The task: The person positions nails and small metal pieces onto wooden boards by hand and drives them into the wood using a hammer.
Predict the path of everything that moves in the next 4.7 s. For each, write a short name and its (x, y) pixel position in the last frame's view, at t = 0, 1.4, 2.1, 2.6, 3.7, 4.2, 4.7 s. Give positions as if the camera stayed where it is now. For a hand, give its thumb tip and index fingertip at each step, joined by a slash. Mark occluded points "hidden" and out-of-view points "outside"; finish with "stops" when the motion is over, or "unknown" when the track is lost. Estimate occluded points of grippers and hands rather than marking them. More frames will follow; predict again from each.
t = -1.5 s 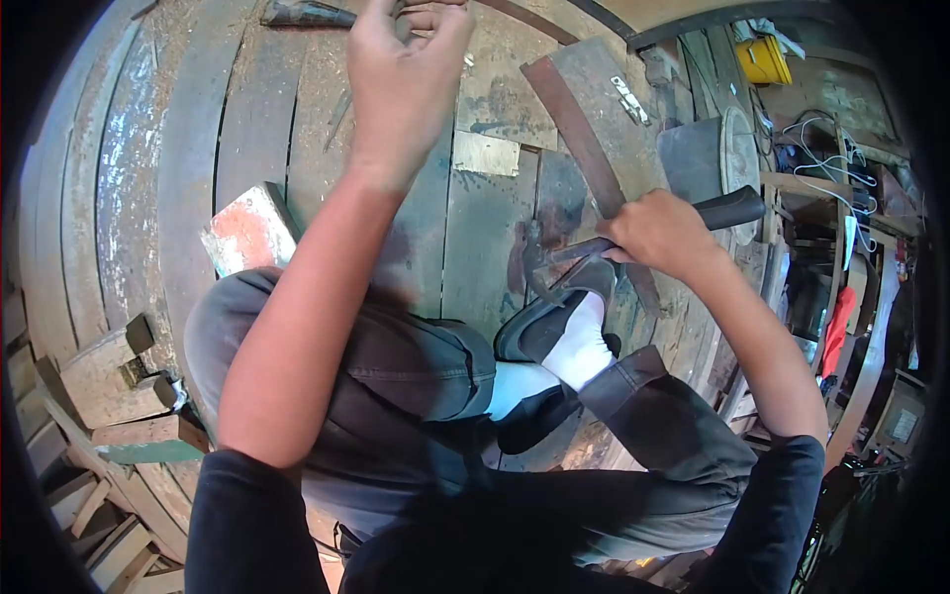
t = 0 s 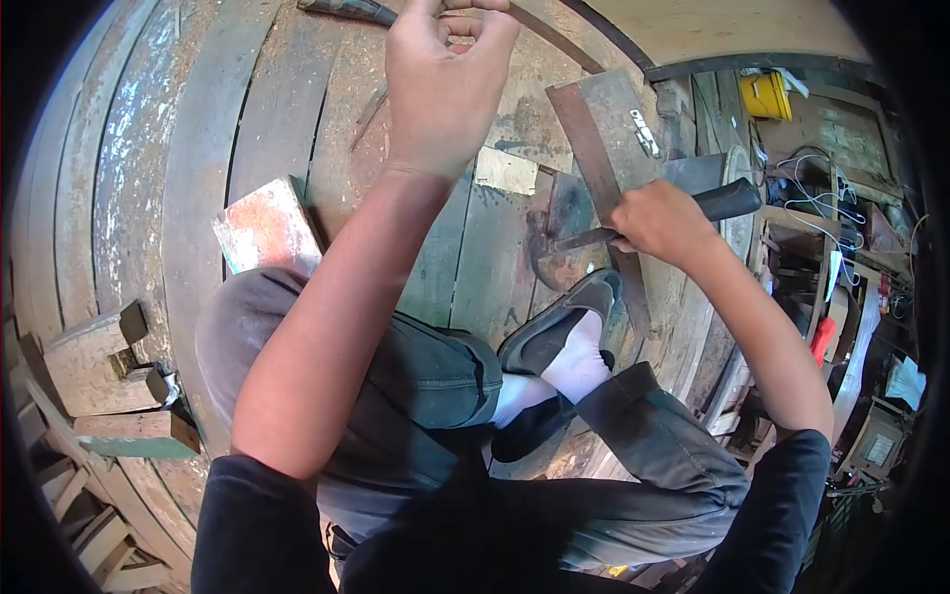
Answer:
claw hammer with black handle: (623, 230) (603, 286) (556, 261) stops
left hand: (502, 12)/outside (534, 199)/(551, 154) (526, 189)/(541, 154) (528, 186)/(549, 152) stops
right hand: (624, 241)/(631, 223) (604, 283)/(580, 295) (548, 267)/(537, 278) stops

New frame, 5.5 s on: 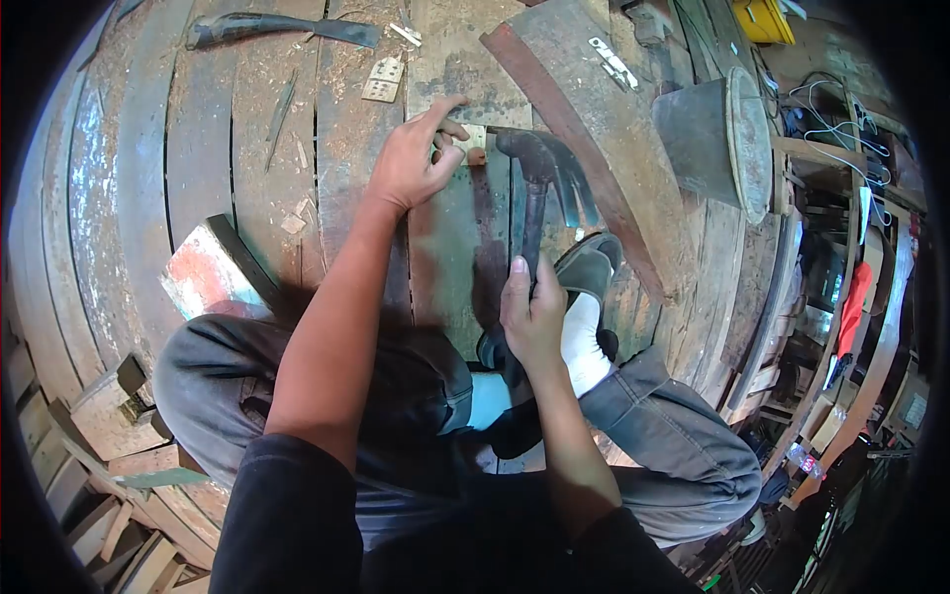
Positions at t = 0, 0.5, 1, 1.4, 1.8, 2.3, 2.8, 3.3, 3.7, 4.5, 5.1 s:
claw hammer with black handle: (531, 249) (521, 241) (525, 249) (510, 242) (512, 246) (516, 244) (508, 247) (522, 243) (530, 243) (463, 243) (488, 244)
left hand: (453, 146)/(465, 102) (452, 138)/(466, 97) (398, 159)/(421, 111) (361, 166)/(381, 118) (354, 171)/(373, 124) (354, 181)/(373, 135) (359, 175)/(375, 133) (359, 183)/(377, 141) (358, 181)/(375, 141) (350, 166)/(365, 128) (353, 167)/(371, 127)
right hand: (509, 260)/(511, 265) (509, 248)/(502, 268) (512, 239)/(509, 259) (501, 237)/(498, 255) (507, 242)/(506, 259) (501, 240)/(503, 259) (499, 240)/(500, 253) (502, 239)/(502, 249) (503, 236)/(504, 248) (446, 241)/(451, 254) (455, 244)/(459, 248)

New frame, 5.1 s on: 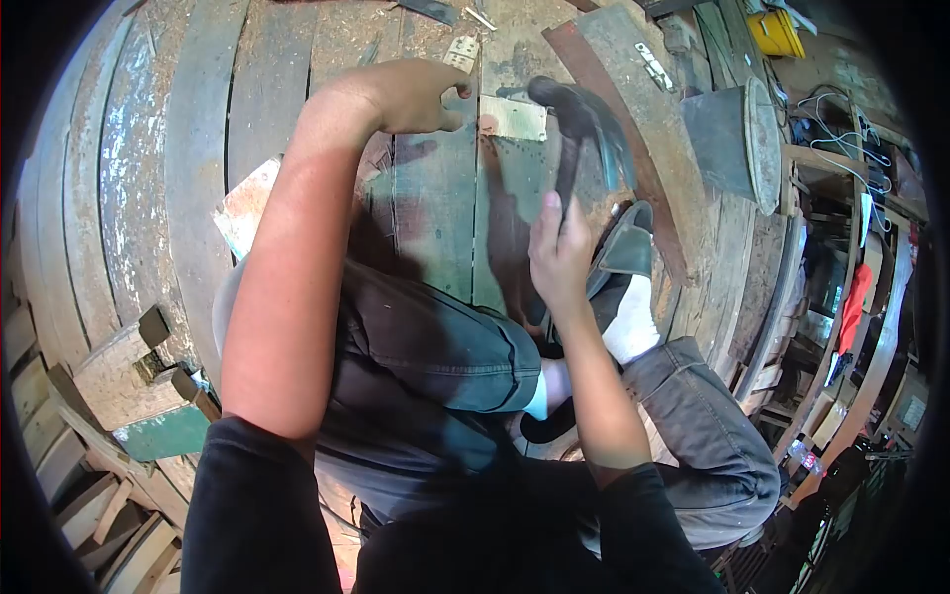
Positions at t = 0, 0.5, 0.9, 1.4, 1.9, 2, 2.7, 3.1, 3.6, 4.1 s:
claw hammer with black handle: (564, 200) (552, 204) (586, 197) (888, 260) (651, 231) (589, 229) (579, 223) (566, 224) (565, 203) (559, 188)
left hand: (451, 118)/(464, 89) (449, 115)/(464, 84) (453, 113)/(466, 82) (459, 117)/(472, 90) (419, 102)/(424, 79) (417, 103)/(425, 82) (309, 89)/(302, 64) (362, 103)/(359, 65) (314, 81)/(321, 46) (308, 92)/(322, 54)
right hand: (537, 197)/(536, 203) (526, 202)/(527, 205) (574, 189)/(564, 214) (906, 213)/(886, 234) (644, 217)/(635, 220) (591, 221)/(584, 233) (578, 220)/(558, 214) (569, 239)/(555, 232) (560, 206)/(558, 212) (551, 191)/(546, 191)

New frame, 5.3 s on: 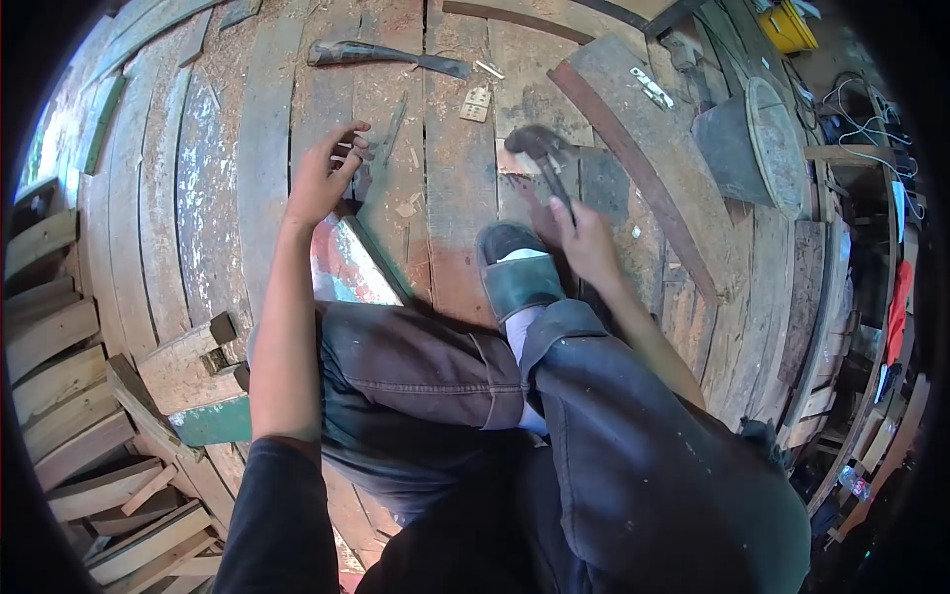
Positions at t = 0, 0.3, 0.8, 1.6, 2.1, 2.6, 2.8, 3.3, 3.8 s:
claw hammer with black handle: (564, 203) (554, 212) (617, 199) (591, 166) (586, 156) (584, 145) (594, 181) (568, 198) (572, 213)
right hand: (554, 204)/(558, 209) (552, 215)/(558, 221) (611, 199)/(627, 200) (562, 180)/(567, 181) (556, 179)/(562, 180) (549, 166)/(551, 163) (579, 179)/(593, 175) (560, 206)/(571, 210) (561, 218)/(569, 212)

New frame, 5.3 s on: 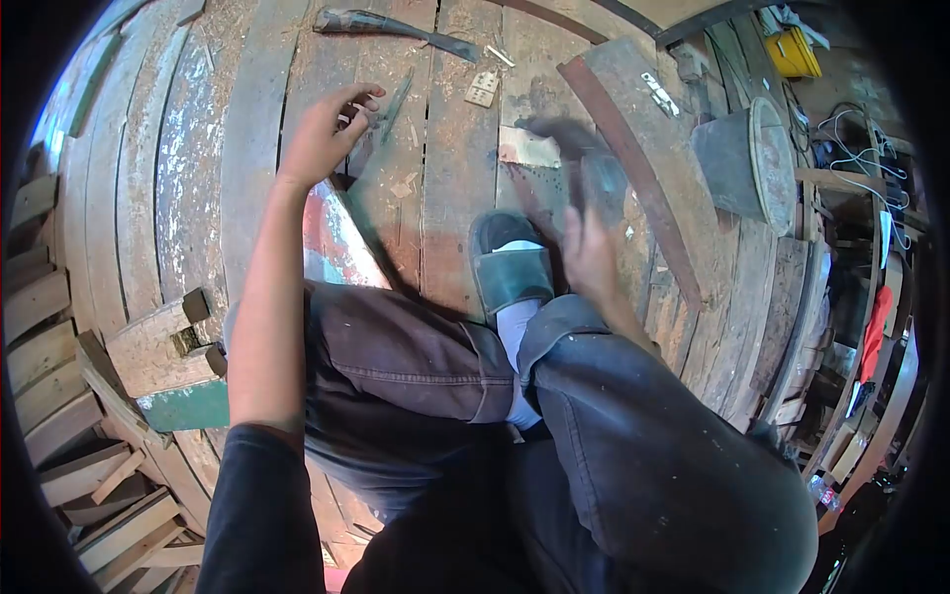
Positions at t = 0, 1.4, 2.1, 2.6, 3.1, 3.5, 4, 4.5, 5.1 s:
claw hammer with black handle: (577, 205) (568, 201) (588, 177) (596, 175) (584, 206) (547, 209) (573, 215) (554, 207) (580, 201)
right hand: (571, 207)/(573, 204) (561, 212)/(565, 211) (565, 180)/(565, 185) (589, 170)/(588, 167) (576, 213)/(577, 230) (544, 219)/(551, 227) (561, 224)/(559, 219) (552, 211)/(558, 217) (566, 213)/(570, 218)

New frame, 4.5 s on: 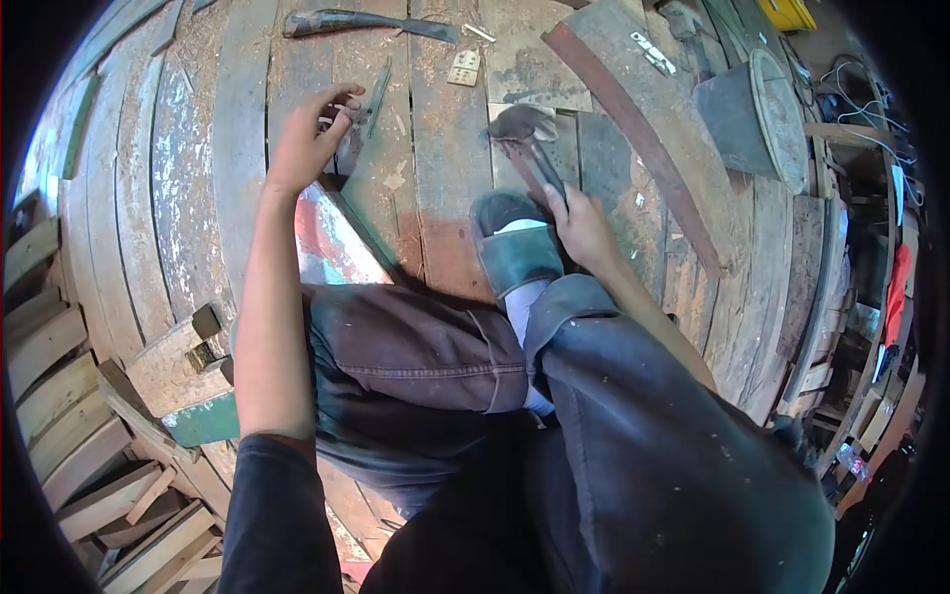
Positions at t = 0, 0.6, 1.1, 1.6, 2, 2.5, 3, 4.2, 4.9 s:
claw hammer with black handle: (554, 181) (579, 171) (565, 185) (576, 182) (581, 171) (587, 179) (597, 139) (549, 189) (561, 175)
right hand: (551, 186)/(559, 191) (565, 187)/(570, 191) (563, 198)/(570, 193) (570, 194)/(585, 178) (571, 182)/(579, 188) (585, 189)/(598, 191) (580, 141)/(586, 143) (542, 195)/(549, 196) (554, 182)/(561, 184)

